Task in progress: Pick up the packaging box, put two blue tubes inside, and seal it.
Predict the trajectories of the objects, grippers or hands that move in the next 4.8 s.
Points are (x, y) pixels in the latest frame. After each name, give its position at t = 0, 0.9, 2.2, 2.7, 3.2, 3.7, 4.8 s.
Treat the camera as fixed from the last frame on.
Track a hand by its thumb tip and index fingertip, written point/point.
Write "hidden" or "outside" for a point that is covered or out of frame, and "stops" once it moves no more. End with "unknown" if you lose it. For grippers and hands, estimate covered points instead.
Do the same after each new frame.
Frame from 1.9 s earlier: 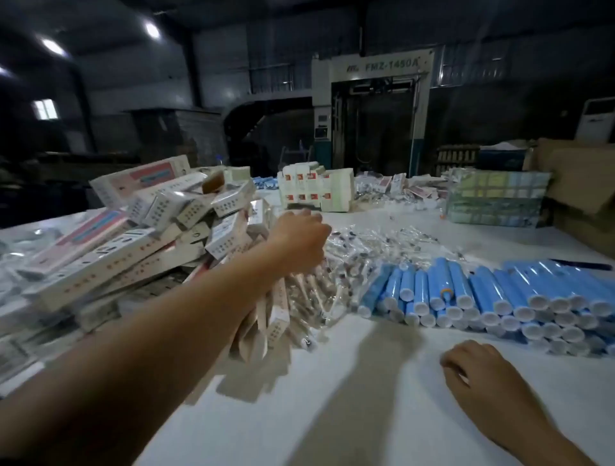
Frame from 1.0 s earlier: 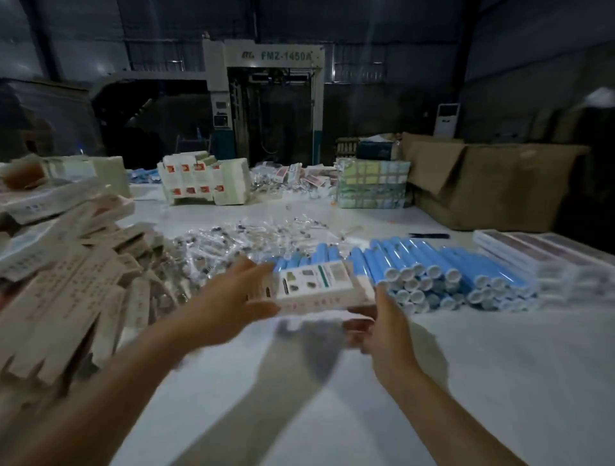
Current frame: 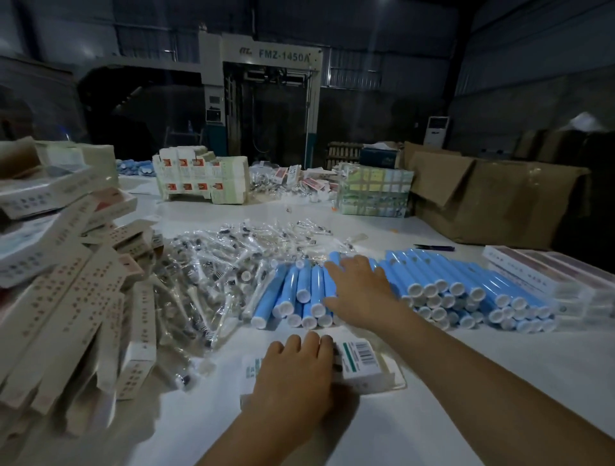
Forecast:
white printed packaging box: (322, 370) (329, 360) (328, 370) (335, 372) (341, 374) (363, 361) (350, 365)
blue tube: (336, 267) (417, 270) hidden hidden hidden hidden hidden
brush head in clear wrapper: hidden hidden hidden hidden (304, 239) (431, 324) hidden
left hand: (335, 369)/(329, 330) (354, 372)/(325, 315) (331, 368)/(332, 334) unknown
right hand: (327, 291)/(326, 261) (451, 282)/(447, 274) (329, 280)/(316, 277) unknown

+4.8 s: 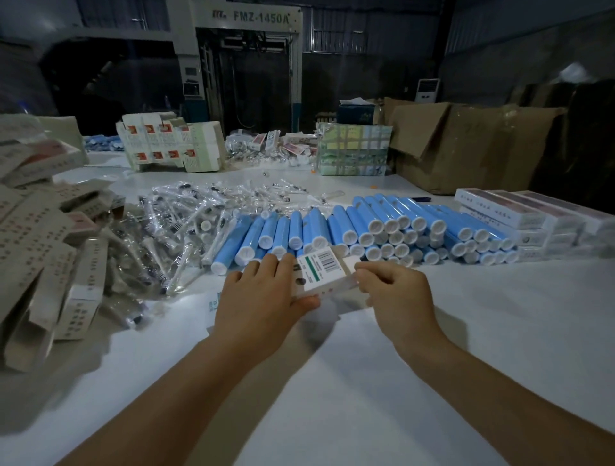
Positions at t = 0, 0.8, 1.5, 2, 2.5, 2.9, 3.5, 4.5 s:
white printed packaging box: (291, 284) (300, 296) (311, 295) (302, 305) (303, 299) (305, 297) (308, 299) (300, 291)
left hand: (318, 289)/(292, 242) (335, 300)/(311, 247) (344, 302)/(313, 246) (342, 312)/(307, 262) (336, 315)/(299, 279) (338, 308)/(300, 280) (344, 321)/(310, 272) (338, 297)/(302, 251)
right hand: (357, 272)/(350, 273) (348, 273)/(341, 279) (349, 265)/(341, 267) (353, 273)/(340, 273) (359, 260)/(340, 262) (358, 261)/(350, 251) (369, 259)/(355, 249) (360, 269)/(345, 266)

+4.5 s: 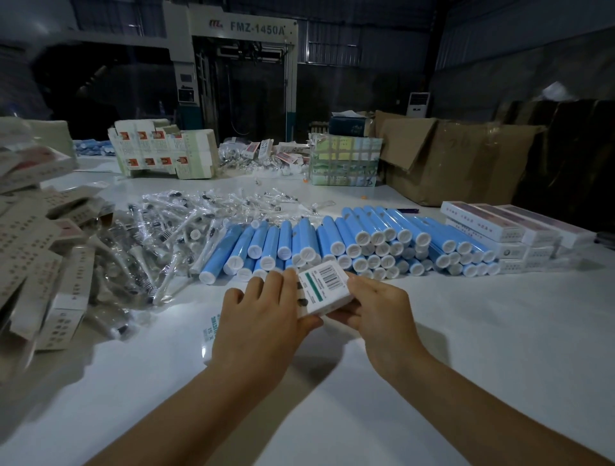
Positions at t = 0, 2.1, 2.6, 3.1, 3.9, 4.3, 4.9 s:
white printed packaging box: (286, 303) hidden hidden outside hidden hidden hidden
white printed packaging box: (9, 162) (9, 162) (9, 162) (9, 162) (9, 162) (9, 162) (10, 137)

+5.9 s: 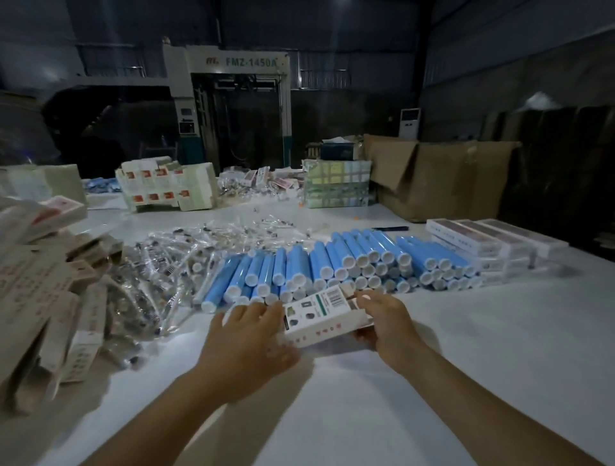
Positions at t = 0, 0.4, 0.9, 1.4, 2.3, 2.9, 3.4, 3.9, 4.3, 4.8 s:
white printed packaging box: (306, 322) (289, 334) (288, 341) (291, 330) (273, 351) (286, 343) (297, 336) (296, 334) (286, 321) (294, 332)
blue tube: hidden hidden (291, 264) (395, 282) hidden hidden hidden hidden hidden hidden
brush head in clear wrapper: hidden hidden hidden hidden hidden (131, 275) (366, 280) hidden hidden hidden
left hand: (299, 347)/(284, 299) (317, 340)/(296, 297) (312, 346)/(298, 308) (317, 332)/(296, 295) (314, 347)/(300, 320) unknown
right hand: (354, 302)/(344, 299) (352, 276)/(344, 293) (296, 254)/(295, 253) (404, 268)/(440, 241) (222, 288)/(217, 294) (149, 283)/(133, 264) (384, 266)/(391, 252) (342, 298)/(342, 307) (352, 300)/(347, 303) (339, 312)/(351, 280)

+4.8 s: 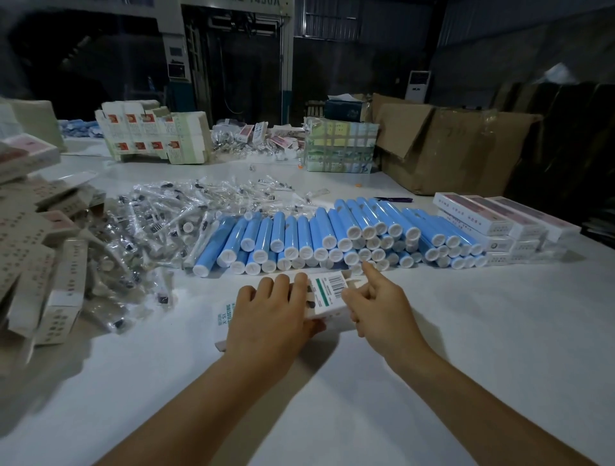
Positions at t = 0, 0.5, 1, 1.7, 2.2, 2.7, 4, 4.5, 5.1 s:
white printed packaging box: (293, 304) (293, 311) (300, 305) (294, 310) (296, 309) (297, 309) (305, 257) outside outside
left hand: (326, 312)/(303, 261) (326, 311)/(303, 263) (334, 309)/(308, 262) (331, 312)/(306, 265) (330, 320)/(305, 273) (336, 313)/(308, 267) (301, 301)/(311, 274) unknown
right hand: (343, 286)/(357, 253) (338, 289)/(334, 289) (341, 280)/(335, 275) (350, 278)/(328, 277) (356, 287)/(338, 277) (348, 286)/(348, 255) (320, 290)/(329, 245) outside (612, 284)/(605, 269)

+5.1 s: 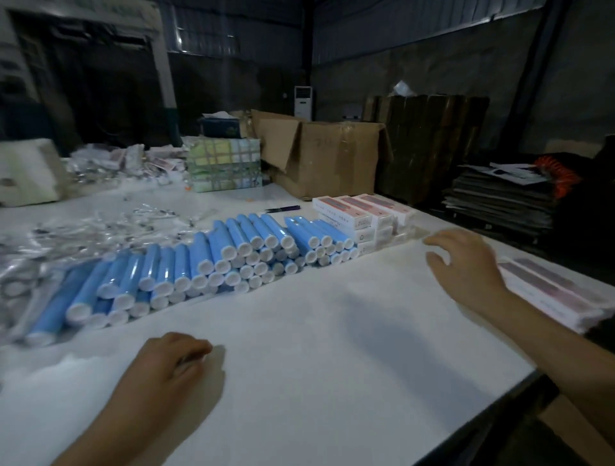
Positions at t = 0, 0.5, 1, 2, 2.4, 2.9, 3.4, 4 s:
white printed packaging box: hidden outside outside outside (159, 340) (140, 367) (133, 370) (135, 370)
blue tube: hidden hidden hidden hidden hidden hidden (216, 248) (235, 246)
left hand: (201, 364)/(213, 350) (185, 360)/(196, 365) (41, 296)/(68, 299) outside (120, 378)/(121, 348) (180, 388)/(148, 352) (190, 370)/(169, 323) (191, 372)/(165, 323)
right hand: (429, 253)/(424, 243) (197, 334)/(185, 350) (209, 342)/(187, 353) (197, 329)/(194, 341) (215, 316)/(198, 322) (222, 303)/(197, 306) (216, 234)/(215, 231) (229, 240)/(267, 174)

